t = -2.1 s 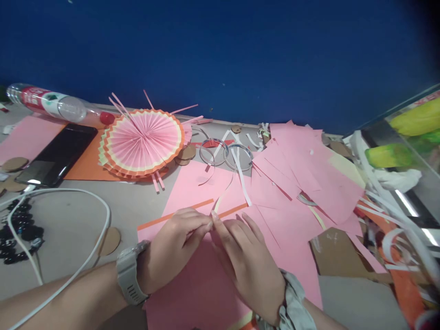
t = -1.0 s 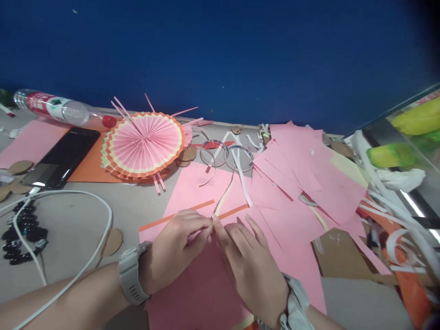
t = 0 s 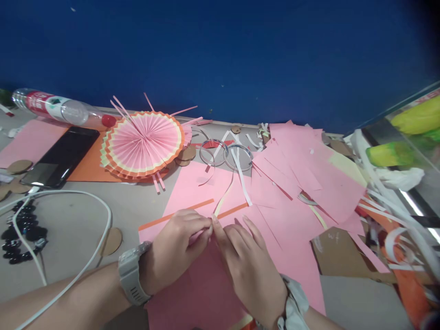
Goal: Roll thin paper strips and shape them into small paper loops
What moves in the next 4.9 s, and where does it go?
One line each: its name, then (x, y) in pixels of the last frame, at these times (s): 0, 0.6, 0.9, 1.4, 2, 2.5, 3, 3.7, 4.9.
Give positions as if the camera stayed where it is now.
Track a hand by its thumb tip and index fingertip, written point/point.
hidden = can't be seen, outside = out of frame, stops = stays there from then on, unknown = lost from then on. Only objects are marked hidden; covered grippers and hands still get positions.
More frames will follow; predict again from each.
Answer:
pale yellow paper strip: (221, 200) (220, 201) (222, 200) (226, 210) (224, 213) (225, 213) (227, 232) (225, 223) (247, 201)
white tape backing strip: hidden hidden hidden hidden hidden (216, 232) (216, 230) (215, 223) outside
left hand: (224, 223)/(218, 239) (222, 223)/(218, 240) (223, 224)/(222, 240) (225, 232)/(227, 244) (214, 247)/(220, 249) (224, 232)/(226, 243) (220, 231)/(221, 244) (217, 223)/(218, 241) unknown
right hand: (246, 243)/(223, 216) (243, 241)/(222, 216) (239, 238)/(224, 212) (242, 232)/(239, 230) (237, 242)/(233, 247) (242, 234)/(240, 244) (258, 231)/(236, 228) (258, 218)/(246, 227) (291, 205)/(282, 219)

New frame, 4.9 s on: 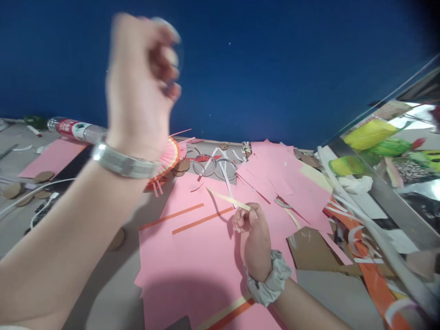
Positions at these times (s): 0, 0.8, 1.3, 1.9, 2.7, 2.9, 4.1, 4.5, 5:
pale yellow paper strip: (230, 201) (214, 231) (233, 225) (206, 225) (227, 239) (232, 245) (218, 253) (239, 258) (258, 221)
white tape backing strip: (176, 39) (271, 173) stops
left hand: (144, 25)/(172, 26) (239, 260)/(227, 265) (231, 262)/(219, 260) (210, 237)/(221, 254) (224, 250)/(221, 256) (221, 239)/(216, 257) (224, 258)/(228, 253) (220, 240)/(232, 226) (228, 274)/(239, 269)
right hand: (263, 202)/(257, 213) (240, 243)/(235, 251) (225, 261)/(227, 260) (229, 246)/(220, 250) (238, 245)/(228, 235) unknown

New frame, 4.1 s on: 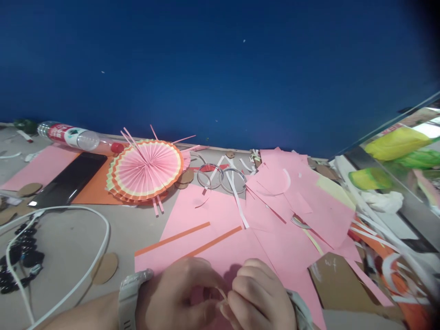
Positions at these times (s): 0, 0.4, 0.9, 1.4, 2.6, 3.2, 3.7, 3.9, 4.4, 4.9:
pale yellow paper strip: (228, 301) (258, 315) (278, 258) (248, 257) (248, 260) (254, 264) stops
pink sheet with orange and yellow borders: (227, 286) (227, 286) (230, 300) (240, 313) (243, 309) (239, 307) stops
pink sheet with orange border: (155, 261) (155, 261) (155, 261) (160, 276) (169, 249) stops
left hand: (236, 310)/(241, 300) (231, 283)/(244, 261) (239, 320)/(252, 314) (207, 329)/(230, 307) (215, 317)/(226, 263) (217, 319)/(227, 263) (220, 326)/(226, 262) (220, 323)/(226, 262) (219, 321)/(231, 266) (219, 320)/(229, 266)
right hand: (242, 291)/(243, 305) (251, 288)/(253, 304) (260, 246)/(265, 266) (237, 250)/(241, 265) stops

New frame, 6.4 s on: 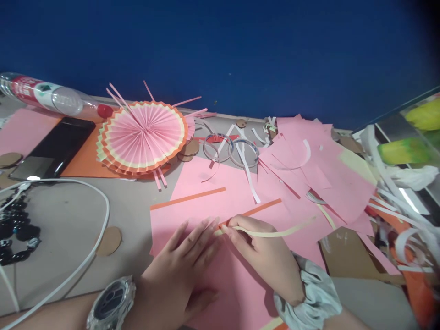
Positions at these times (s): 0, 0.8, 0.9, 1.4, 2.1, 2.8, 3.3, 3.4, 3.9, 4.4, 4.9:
pale yellow paper strip: (266, 235) (268, 241) (268, 242) (269, 246) (271, 249) (269, 248) (271, 247) (270, 246) (264, 252) (263, 258) (263, 259)
left hand: (226, 283)/(234, 236) (227, 285)/(236, 236) (227, 286)/(235, 236) (230, 297)/(235, 235) (231, 297)/(235, 235) (227, 273)/(226, 231) (222, 272)/(230, 227) (222, 272)/(231, 227) (223, 272)/(232, 226) (233, 305)/(234, 232) (232, 290)/(234, 230)

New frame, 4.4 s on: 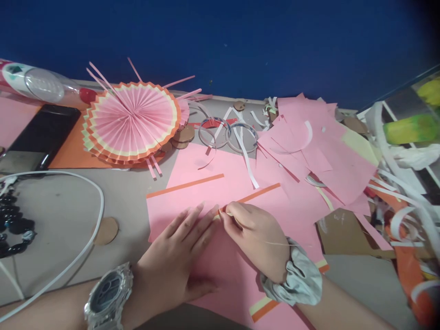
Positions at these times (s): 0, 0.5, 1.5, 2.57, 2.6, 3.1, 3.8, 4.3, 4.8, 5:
pale yellow paper strip: (260, 240) (260, 241) (247, 256) (243, 252) (243, 252) (243, 249) (260, 218) stops
left hand: (231, 283)/(232, 217) (230, 271)/(231, 215) (233, 280)/(230, 216) (231, 276)/(230, 215) (231, 276)/(230, 215) (233, 272)/(234, 213) (237, 277)/(236, 211) (232, 274)/(229, 216) (232, 266)/(235, 213) (230, 264)/(235, 214)
right hand: (240, 208)/(246, 218) (240, 208)/(245, 219) (242, 208)/(245, 215) (241, 207)/(245, 215) (241, 207)/(245, 215) (242, 207)/(245, 214) (247, 202)/(251, 208) (245, 205)/(250, 215) stops

